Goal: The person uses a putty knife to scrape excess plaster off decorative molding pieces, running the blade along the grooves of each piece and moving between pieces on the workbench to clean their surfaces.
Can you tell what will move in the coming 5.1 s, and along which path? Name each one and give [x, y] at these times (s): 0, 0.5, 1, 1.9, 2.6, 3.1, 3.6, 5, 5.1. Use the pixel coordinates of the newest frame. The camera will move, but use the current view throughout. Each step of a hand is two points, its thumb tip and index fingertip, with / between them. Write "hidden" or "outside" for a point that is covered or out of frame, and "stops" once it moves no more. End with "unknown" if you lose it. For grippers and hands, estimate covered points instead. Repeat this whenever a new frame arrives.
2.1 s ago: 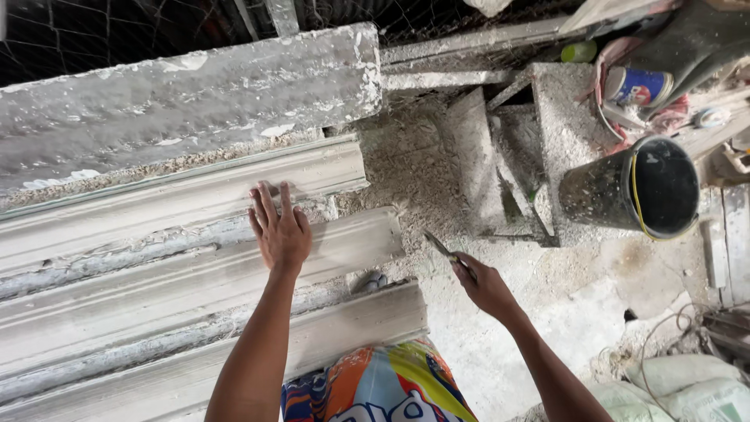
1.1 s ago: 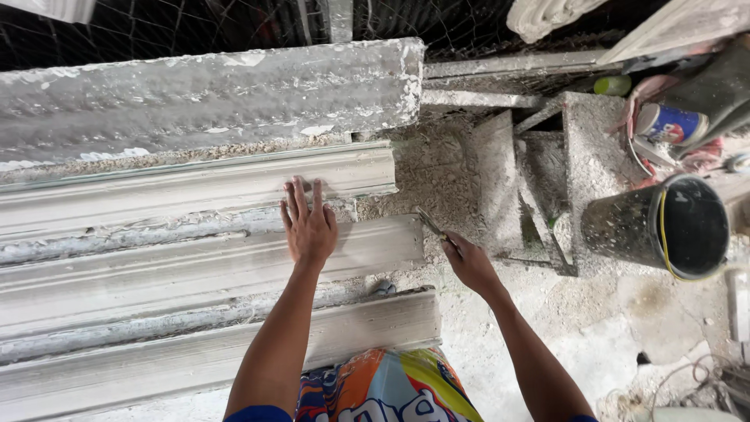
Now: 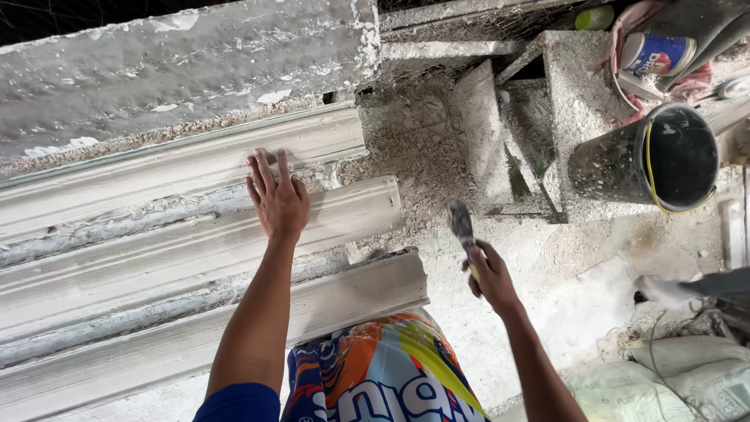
putty knife with purple and yellow handle: [468, 243] [416, 238] [466, 283] [439, 251] [440, 254] [264, 279] outside outside outside
left hand: [295, 176]/[279, 150] [290, 174]/[278, 147] [297, 169]/[286, 148] [319, 249]/[305, 227] [342, 315]/[323, 289] [195, 414]/[196, 392] outside outside outside
right hand: [474, 247]/[465, 240] [425, 235]/[420, 238] [476, 301]/[472, 287] [447, 261]/[445, 250] [447, 251]/[443, 250] [268, 297]/[275, 283] outside outside outside

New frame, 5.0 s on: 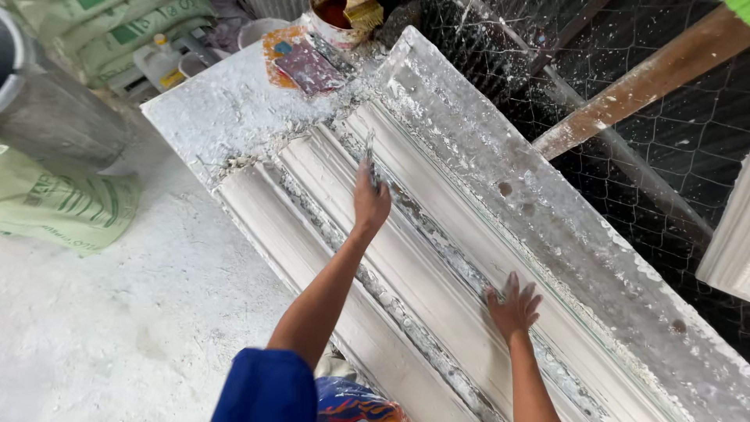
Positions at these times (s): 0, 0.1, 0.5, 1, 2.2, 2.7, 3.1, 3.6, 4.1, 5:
putty knife with purple and yellow handle: [370, 164] [377, 157] [384, 158] [375, 154] [337, 262] [219, 267] [199, 191] [148, 172] [208, 171] [193, 257]
left hand: [383, 175]/[364, 149] [391, 168]/[375, 142] [400, 172]/[383, 149] [400, 175]/[381, 153] [334, 284]/[330, 266] [224, 271]/[233, 271] [208, 189]/[214, 194] [145, 181]/[159, 192] [201, 187]/[198, 181] [195, 251]/[189, 255]
right hand: [486, 285]/[513, 267] [491, 291]/[516, 272] [505, 302]/[517, 281] [508, 317]/[515, 289] [479, 279]/[485, 263] [349, 243]/[347, 247] [244, 177]/[240, 155] [236, 170]/[234, 153] [250, 179]/[248, 165] [254, 181]/[255, 175]

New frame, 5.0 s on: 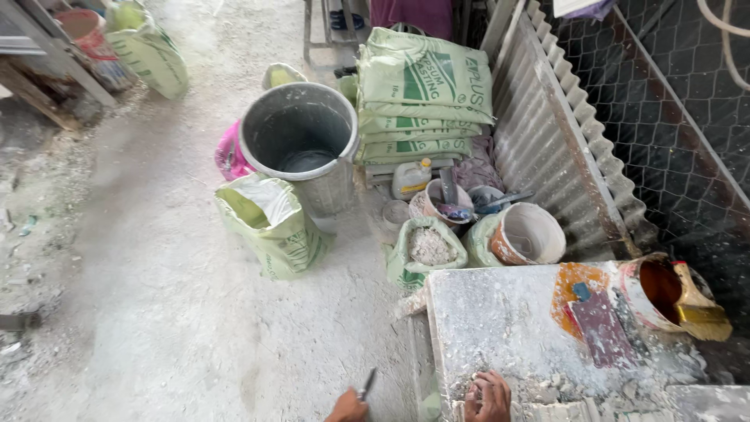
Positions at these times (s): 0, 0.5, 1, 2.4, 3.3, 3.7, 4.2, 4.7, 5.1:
putty knife with purple and yellow handle: [364, 392] [418, 379] [415, 405] [419, 350] [437, 356] [391, 365] [402, 373] [429, 413] [437, 419]
left hand: [371, 390]/[361, 382] [422, 386]/[415, 396] outside [420, 368]/[433, 375] [441, 375]/[437, 374] [399, 375]/[395, 381] [406, 387]/[418, 382] [439, 396]/[447, 404] [452, 392]/[465, 398]
right hand: [472, 382]/[475, 375] [474, 366]/[477, 362] outside [448, 389]/[443, 384] outside/[493, 404] outside/[491, 408] outside/[492, 418] outside outside

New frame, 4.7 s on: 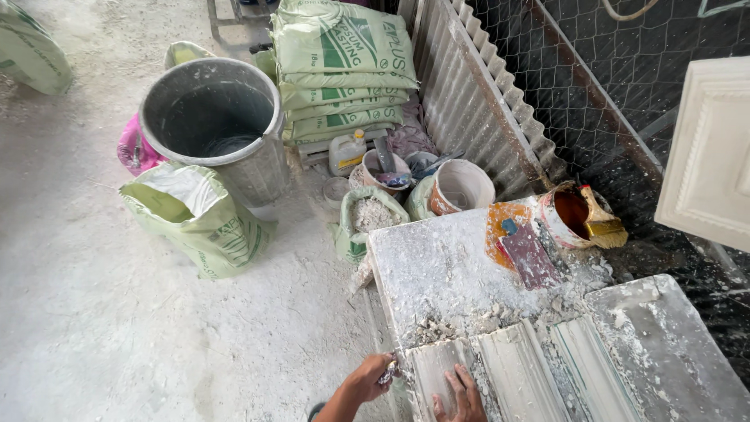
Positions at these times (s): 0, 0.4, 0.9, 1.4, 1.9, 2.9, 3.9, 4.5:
putty knife with purple and yellow handle: [388, 372] [396, 375] [341, 360] [380, 282] outside [546, 357] outside outside
left hand: [396, 354]/[404, 359] [407, 347]/[420, 350] [360, 366]/[357, 373] [387, 298]/[386, 290] outside [522, 343]/[530, 350] outside outside
right hand: [432, 390]/[446, 365] [432, 393]/[447, 370] [434, 401]/[447, 380] outside outside outside outside outside

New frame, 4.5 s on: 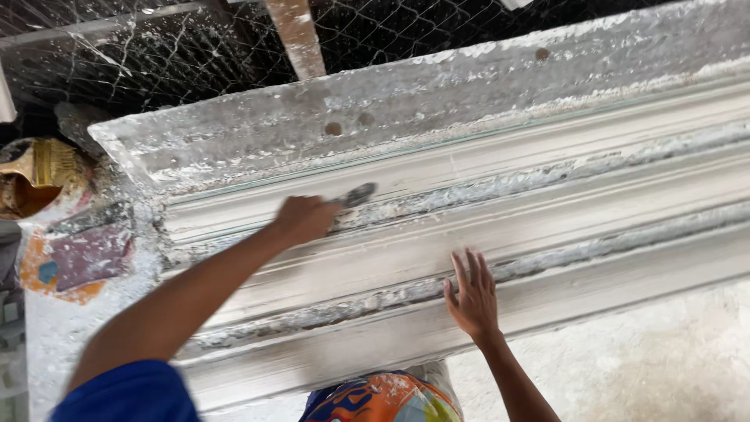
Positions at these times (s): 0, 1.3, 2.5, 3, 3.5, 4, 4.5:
putty knife with purple and yellow handle: [346, 202] [473, 176] [480, 173] [501, 167] [538, 159] [613, 141] [691, 126]
left hand: [325, 223]/[332, 217] [459, 193]/[461, 193] [470, 187]/[477, 182] [495, 183]/[495, 179] [530, 173]/[535, 166] [605, 154]/[606, 147] [678, 142]/[674, 142]
right hand: [448, 281]/[458, 253] [559, 241]/[576, 217] [699, 191]/[707, 172] [697, 191]/[708, 172] [692, 195]/[705, 174] outside outside

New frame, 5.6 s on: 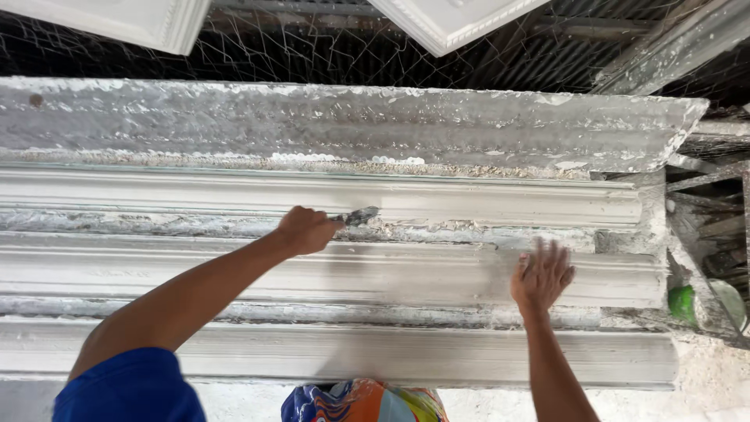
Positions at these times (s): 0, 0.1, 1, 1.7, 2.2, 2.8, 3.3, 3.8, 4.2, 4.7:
putty knife with purple and yellow handle: [348, 219] [348, 220] [361, 227] [406, 232] [402, 235] [446, 232] [467, 230] [452, 228] [497, 230] [548, 231]
left hand: [326, 231]/[340, 226] [321, 233]/[336, 228] [346, 244]/[358, 238] [380, 247]/[393, 239] [394, 252]/[408, 242] [427, 249]/[438, 240] [445, 246]/[452, 242] [434, 245]/[445, 240] [482, 245]/[480, 245] [527, 245]/[526, 242]
right hand: [531, 253]/[548, 238] [524, 258]/[536, 241] [522, 249]/[541, 229] [521, 255]/[534, 234] [521, 260]/[529, 242] [523, 260]/[529, 242] [525, 265]/[528, 248] [570, 265]/[577, 252] stops

